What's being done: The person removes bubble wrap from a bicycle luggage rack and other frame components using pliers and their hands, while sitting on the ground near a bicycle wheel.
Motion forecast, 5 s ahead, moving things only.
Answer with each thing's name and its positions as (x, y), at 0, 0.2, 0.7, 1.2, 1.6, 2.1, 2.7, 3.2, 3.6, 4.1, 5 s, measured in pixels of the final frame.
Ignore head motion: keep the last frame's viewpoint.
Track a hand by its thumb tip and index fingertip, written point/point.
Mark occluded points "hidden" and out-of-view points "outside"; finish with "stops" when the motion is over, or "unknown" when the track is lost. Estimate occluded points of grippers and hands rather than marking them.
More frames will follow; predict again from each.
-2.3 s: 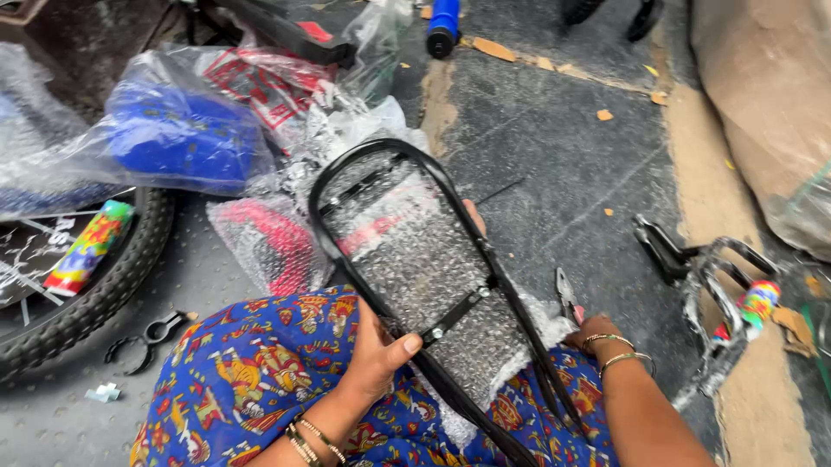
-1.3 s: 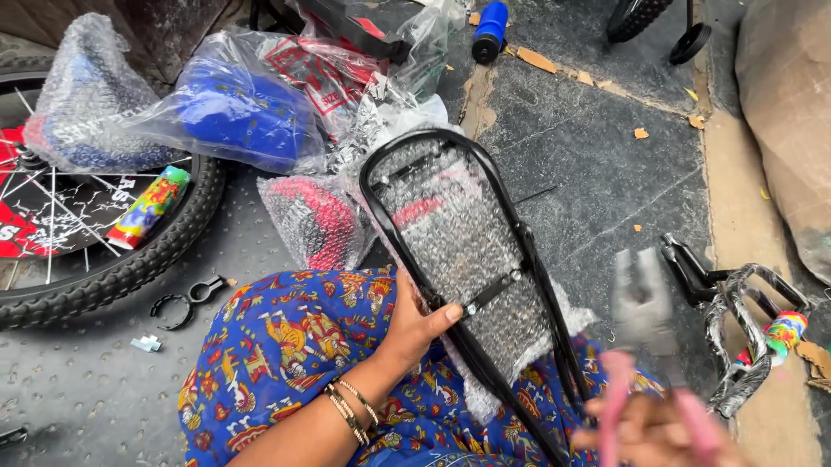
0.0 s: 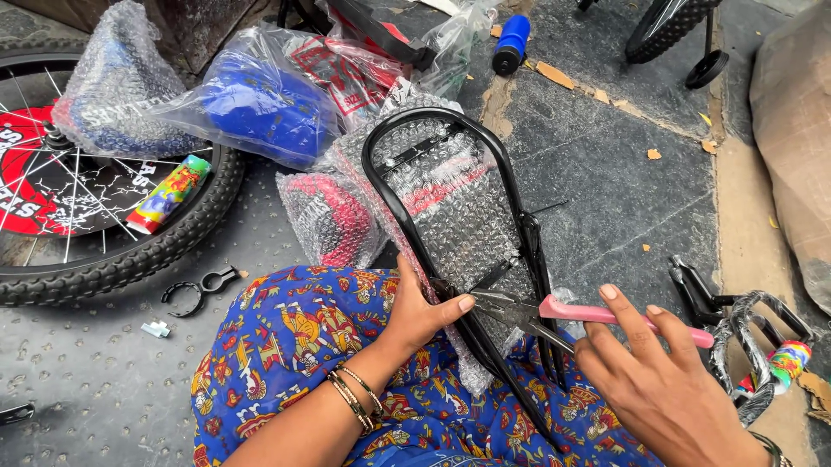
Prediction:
pink-handled pliers: (552, 322) (551, 324) (564, 333) (553, 329) (540, 362) (553, 328) (545, 357) (558, 341) (558, 330) stops
right hand: (605, 362)/(593, 337) (596, 380)/(592, 350) (588, 415)/(593, 386) (603, 391)/(607, 368) (562, 425)/(555, 406) (603, 402)/(602, 367) (560, 432)/(555, 405) (601, 407)/(597, 367) (615, 377)/(613, 347) (617, 382)/(610, 350) (624, 372)/(614, 342)

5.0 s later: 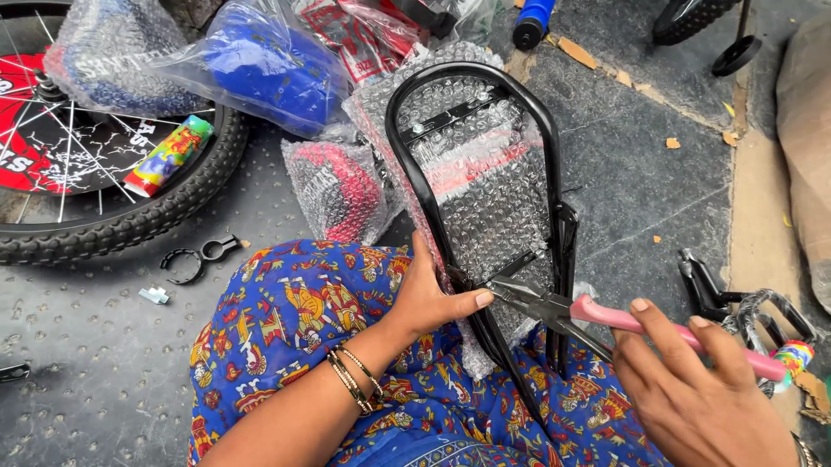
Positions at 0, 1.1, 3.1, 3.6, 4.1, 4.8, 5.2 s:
black bicycle luggage rack with bubble wrap: (479, 206) (482, 204) (483, 221) (506, 200) (485, 209) (480, 202) (474, 205)
pink-handled pliers: (578, 323) (555, 340) hidden (633, 344) (607, 307) (593, 288) (594, 312)
left hand: (490, 295)/(448, 224) (495, 293)/(443, 228) (466, 305)/(418, 193) (503, 284)/(467, 197) (491, 276)/(453, 210) (501, 276)/(446, 216) (487, 270)/(441, 211)
right hand: (641, 373)/(632, 342) (562, 412)/(559, 400) unknown

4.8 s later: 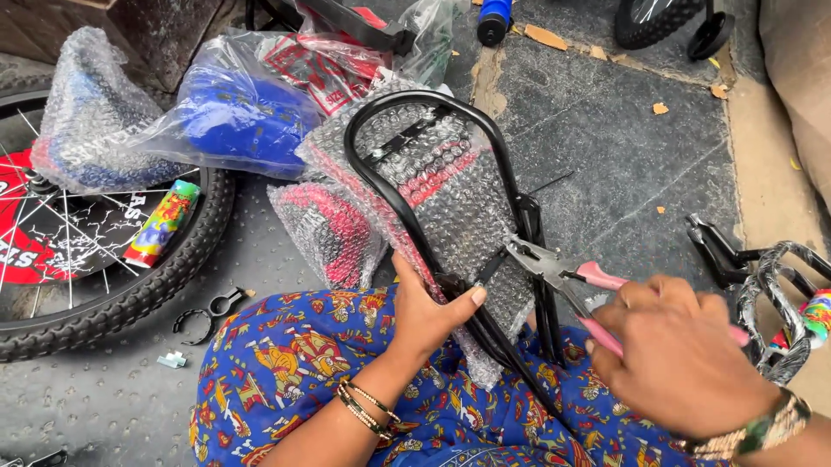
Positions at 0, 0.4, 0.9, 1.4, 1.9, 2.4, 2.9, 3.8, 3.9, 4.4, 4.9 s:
pink-handled pliers: (580, 285) (588, 309) (546, 309) (539, 339) (553, 305) (543, 298) (555, 327) (548, 305) (544, 322) (575, 326) (551, 301)
left hand: (481, 290)/(420, 237) (468, 286)/(415, 231) (462, 291)/(417, 231) (467, 284)/(416, 238) (461, 290)/(416, 238) (462, 291)/(413, 243) (457, 285)/(406, 238) (463, 287)/(410, 246) (462, 288)/(410, 245) (463, 292)/(411, 240) (457, 293)/(412, 235)
right hand: (598, 356)/(598, 325) (632, 386)/(628, 352) (616, 352)/(609, 321) (548, 399)/(544, 384) (617, 346)/(604, 318) (604, 345)/(603, 323) (586, 400)/(578, 374) (583, 362)/(594, 339) (562, 379)/(574, 363) (620, 404)/(611, 382) (614, 337)/(607, 318)

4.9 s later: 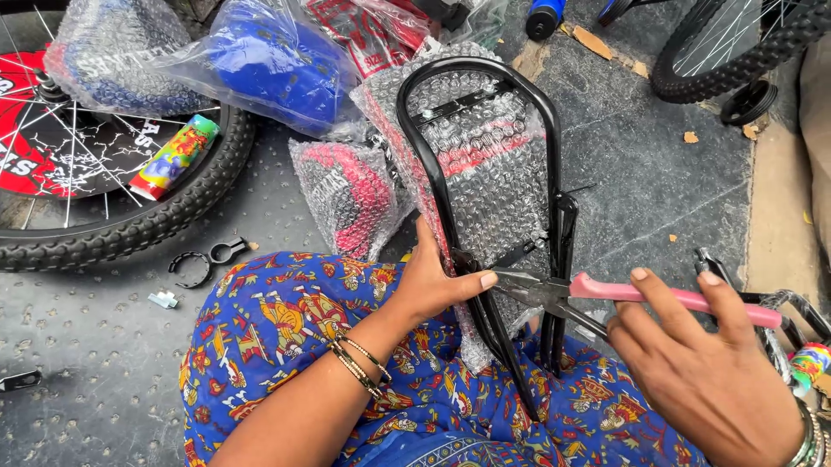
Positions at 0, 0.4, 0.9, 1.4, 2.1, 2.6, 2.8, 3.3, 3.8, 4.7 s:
black bicycle luggage rack with bubble wrap: (484, 204) (486, 204) (483, 201) (479, 203) (474, 208) (476, 208) (470, 209) (463, 214) (484, 216) (477, 211)
pink-handled pliers: (582, 301) (570, 297) (566, 306) (601, 324) (594, 271) (582, 269) (574, 267) (632, 290) (592, 297) (592, 297)
left hand: (491, 277)/(449, 210) (492, 276)/(448, 211) (495, 275)/(444, 218) (489, 274)/(441, 215) (488, 274)/(438, 218) (493, 278)/(440, 222) (496, 278)/(437, 230) (483, 262)/(429, 224) (480, 289)/(444, 202) (484, 280)/(448, 214)
right hand: (643, 347)/(638, 326) (643, 349)/(637, 317) (606, 372)/(615, 352) (631, 404)/(627, 378) (653, 335)/(662, 301) (633, 331)/(642, 317) (603, 331)/(613, 316) (625, 325)/(637, 312) (600, 283)/(603, 276) (537, 255)/(541, 242)

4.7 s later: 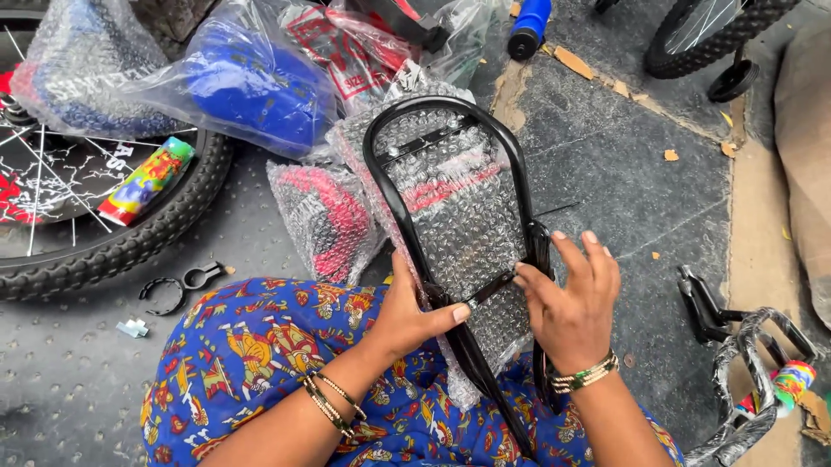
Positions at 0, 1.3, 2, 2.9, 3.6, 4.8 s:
black bicycle luggage rack with bubble wrap: (457, 236) (453, 237) (454, 236) (454, 231) (460, 234) (459, 186)
left hand: (464, 309)/(428, 238) (463, 306)/(424, 245) (468, 306)/(424, 244) (471, 302)/(425, 238) (471, 300)/(428, 236) (454, 288)/(417, 190)
right hand: (519, 280)/(523, 267) (505, 276)/(524, 262) (512, 275)/(520, 263) (498, 301)/(500, 283) (482, 304)/(484, 292) (496, 346)/(512, 335)

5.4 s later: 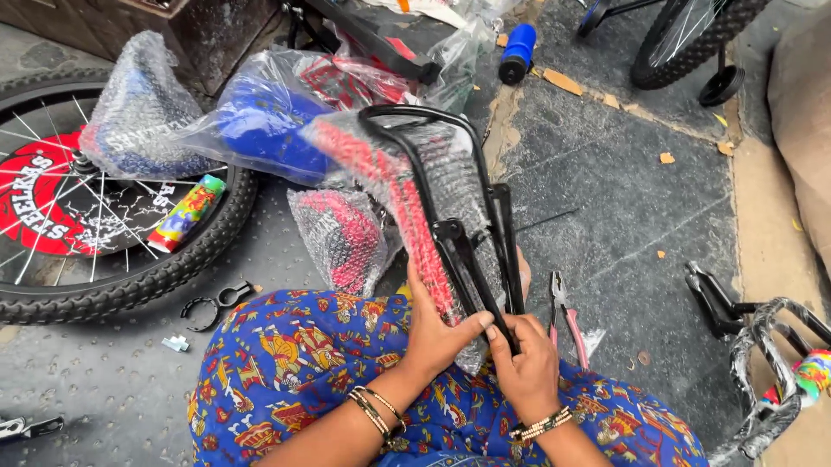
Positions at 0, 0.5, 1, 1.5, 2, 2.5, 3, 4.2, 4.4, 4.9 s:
black bicycle luggage rack with bubble wrap: (445, 223) (481, 241) (476, 226) (505, 237) (491, 309) (458, 324) (444, 332) (453, 327) (422, 335) (422, 346)
left hand: (482, 309)/(413, 252) (476, 312)/(427, 249) (467, 286)/(428, 228) (445, 239)/(456, 209) (443, 223)/(488, 222) (403, 212)/(432, 161) (449, 219)/(469, 212) (448, 213)/(457, 218) (434, 213)/(448, 226) (421, 222)/(431, 223)
right hand: (491, 331)/(499, 324) (483, 335)/(490, 345) (484, 306)/(483, 317) (503, 307)/(491, 265) (502, 255)/(508, 232) (477, 230)/(483, 240) (442, 224)/(450, 248) (454, 219)/(458, 237) (389, 270)/(401, 245) (370, 269)/(404, 235)

